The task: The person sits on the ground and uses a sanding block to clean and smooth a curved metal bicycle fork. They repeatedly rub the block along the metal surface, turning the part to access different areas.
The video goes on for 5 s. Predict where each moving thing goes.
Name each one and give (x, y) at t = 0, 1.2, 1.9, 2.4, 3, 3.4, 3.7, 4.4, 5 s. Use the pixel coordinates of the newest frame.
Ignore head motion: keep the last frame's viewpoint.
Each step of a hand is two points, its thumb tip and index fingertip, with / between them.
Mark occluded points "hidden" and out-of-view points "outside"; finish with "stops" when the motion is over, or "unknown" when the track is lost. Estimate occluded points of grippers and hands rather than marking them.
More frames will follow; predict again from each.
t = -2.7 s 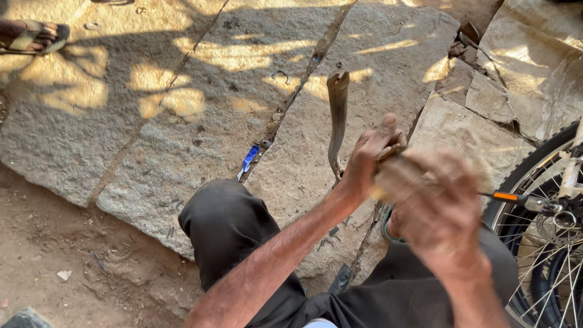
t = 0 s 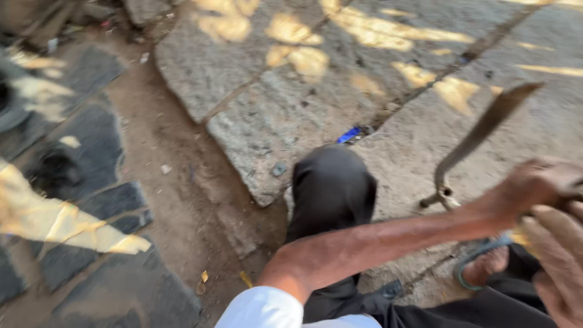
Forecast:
curved metal bicycle fork: (453, 159) (456, 167) (471, 155) (467, 165) (466, 159) (469, 161) (466, 161) (464, 155) (474, 155)
folded sandpaper sanding block: (542, 228) (538, 220) (566, 213) (543, 214) (582, 190) (559, 197) outside (538, 187) outside
left hand: (577, 196)/outside (570, 163)/(567, 201) (564, 159)/(562, 193) (568, 155)/(571, 195) (564, 158)/(556, 190) (572, 150)/(572, 187) (570, 149)/(563, 192) (564, 149)/(563, 179) (570, 154)/(569, 199)
right hand: (540, 255)/(525, 226) (555, 231)/(541, 222) (575, 222)/(563, 211) (543, 219)/(538, 217) (566, 221)/(552, 209) (571, 215)/(554, 196) (579, 224)/(562, 198) (554, 225)/(549, 192) outside

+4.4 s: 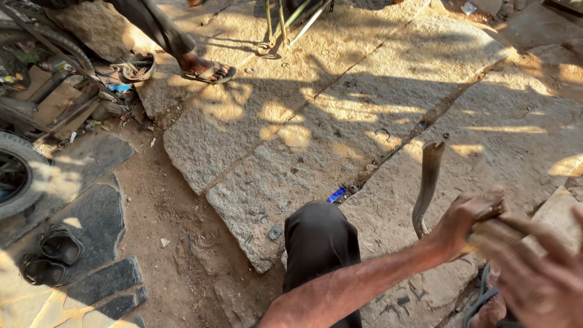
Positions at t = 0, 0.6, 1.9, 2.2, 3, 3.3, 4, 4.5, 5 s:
folded sandpaper sanding block: (485, 230) outside (489, 235) (482, 232) (505, 228) (530, 254) (520, 249) (493, 231) (492, 233)
left hand: (495, 196)/(503, 222) (496, 200)/(506, 238) (491, 200)/(499, 231) (496, 197)/(496, 233) (501, 215)/(499, 232) (484, 197)/(494, 237) (487, 202)/(496, 241) (499, 218)/(502, 233) (486, 197)/(495, 227)
right hand: (507, 264)/(491, 233) (554, 254)/(549, 233) (483, 239)/(468, 239) (482, 234)/(470, 236) (506, 244)/(486, 232) (544, 258)/(519, 240) (527, 256)/(510, 240) (489, 252)/(475, 237) (481, 243)/(463, 237)

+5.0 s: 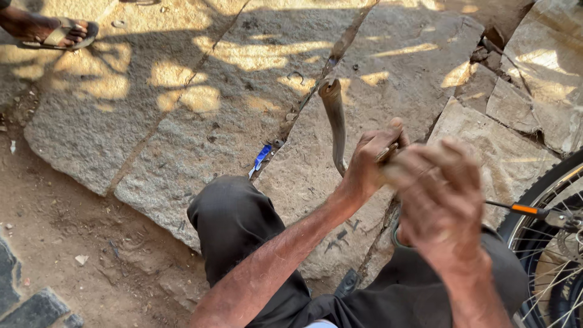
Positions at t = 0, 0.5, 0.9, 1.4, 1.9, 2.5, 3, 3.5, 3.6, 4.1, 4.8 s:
curved metal bicycle fork: (338, 149) (335, 147) (331, 149) (333, 151) (343, 149) (344, 147) (343, 149) (340, 150) (340, 148) (342, 148) (355, 136)
folded sandpaper sanding block: (401, 166) (412, 151) (404, 156) (446, 169) (420, 164) (429, 178) (389, 175) (403, 161) (406, 154) (461, 162) (485, 168)
left hand: (388, 128)/(401, 154) (404, 148)/(404, 135) (387, 120)/(401, 146) (380, 119)/(395, 153) (397, 133)/(409, 162) (395, 130)/(408, 166) (402, 133)/(410, 159) (390, 126)/(405, 157) (391, 129)/(407, 158) (396, 124)/(410, 161) (392, 125)/(399, 150)
right hand: (393, 177)/(377, 178) (410, 169)/(386, 167) (419, 157)/(398, 158) (442, 166)/(429, 166) (434, 163)/(418, 157) (437, 172)/(421, 163) (393, 187)/(387, 181) (407, 175)/(390, 170) (399, 173)/(386, 169) (452, 165)/(445, 161) (489, 171)/(493, 160)

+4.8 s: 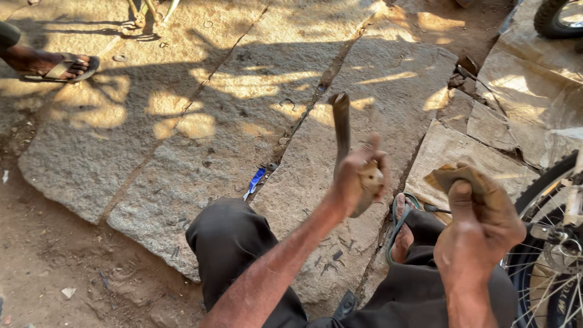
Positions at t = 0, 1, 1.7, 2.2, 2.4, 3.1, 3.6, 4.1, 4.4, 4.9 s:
curved metal bicycle fork: (343, 155) (378, 166) (404, 166) (397, 162) (434, 158) (424, 158) (426, 156) (417, 145) (430, 147) (439, 150)
folded sandpaper sanding block: (455, 179) (428, 189) (440, 188) (431, 180) (416, 172) (408, 160) (395, 147) (405, 156) (415, 162) (417, 164)
left hand: (375, 145)/(382, 167) (366, 140)/(396, 144) (395, 158)/(430, 173) (398, 167)/(428, 192) (395, 172)/(411, 181) (378, 156)/(377, 152) (378, 152)/(379, 143) (369, 147)/(383, 158) (388, 137)/(402, 166) (401, 150)/(411, 178)
right hand: (459, 182)/(461, 172) (435, 188)/(439, 164) (435, 191)/(439, 184) (423, 180)/(433, 169) (404, 174)/(406, 163) (398, 162)/(424, 137) (392, 157)/(410, 136) (405, 156)/(412, 133) (415, 169)/(420, 143) (409, 166)/(427, 148)

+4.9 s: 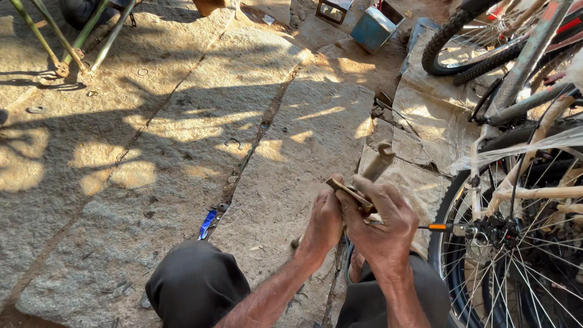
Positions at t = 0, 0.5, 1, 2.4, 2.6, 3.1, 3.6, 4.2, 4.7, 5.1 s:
curved metal bicycle fork: (367, 178) (364, 173) (368, 176) (339, 172) (330, 187) (318, 184) (321, 179) (355, 181) (343, 175) (349, 178)
folded sandpaper sanding block: (351, 194) (351, 194) (352, 188) (343, 195) (386, 181) (375, 183) (352, 192) (348, 192) (333, 185) (330, 191)
left hand: (337, 183)/(349, 206) (338, 182)/(351, 200) (340, 181)/(346, 199) (313, 174)/(332, 188) (302, 166)/(327, 184) (295, 167)/(324, 183) (297, 166)/(324, 182) (331, 192)/(335, 196) (329, 191)/(328, 189) (320, 191)/(326, 197)
right hand: (345, 197)/(356, 179) (344, 195)/(352, 180) (347, 192)/(352, 184) (341, 190)/(346, 180) (373, 188)/(375, 178) (372, 188)/(365, 180) (346, 198)/(345, 187) (338, 192)/(341, 177) (338, 191)/(339, 182) (334, 196)/(334, 183)

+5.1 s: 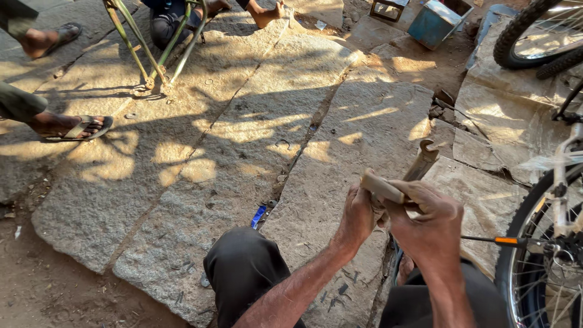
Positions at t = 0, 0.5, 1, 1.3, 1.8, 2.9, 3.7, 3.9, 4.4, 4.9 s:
curved metal bicycle fork: (408, 179) (405, 180) (394, 176) (379, 197) (379, 192) (325, 213) (308, 217) (303, 215) (306, 210) (311, 218)
folded sandpaper sanding block: (383, 189) (394, 189) (379, 183) (437, 182) (386, 194) (338, 265) (313, 251) (313, 233) (273, 231) (275, 243)
left hand: (376, 191)/(383, 197) (363, 174)/(382, 199) (363, 176)/(383, 195) (355, 166)/(382, 189) (359, 177)/(369, 181) (236, 181)/(259, 205) (237, 189)/(262, 187) (219, 193)/(259, 184) (231, 205)/(255, 185) (221, 183)/(262, 182)
right hand: (388, 194)/(389, 180) (387, 188)/(393, 167) (383, 186)/(385, 168) (424, 190)/(421, 180) (397, 203)/(398, 196) (334, 271)/(334, 263) (307, 255)/(309, 252) (305, 242)/(299, 237) (275, 247)/(273, 220) (279, 258)/(278, 229)

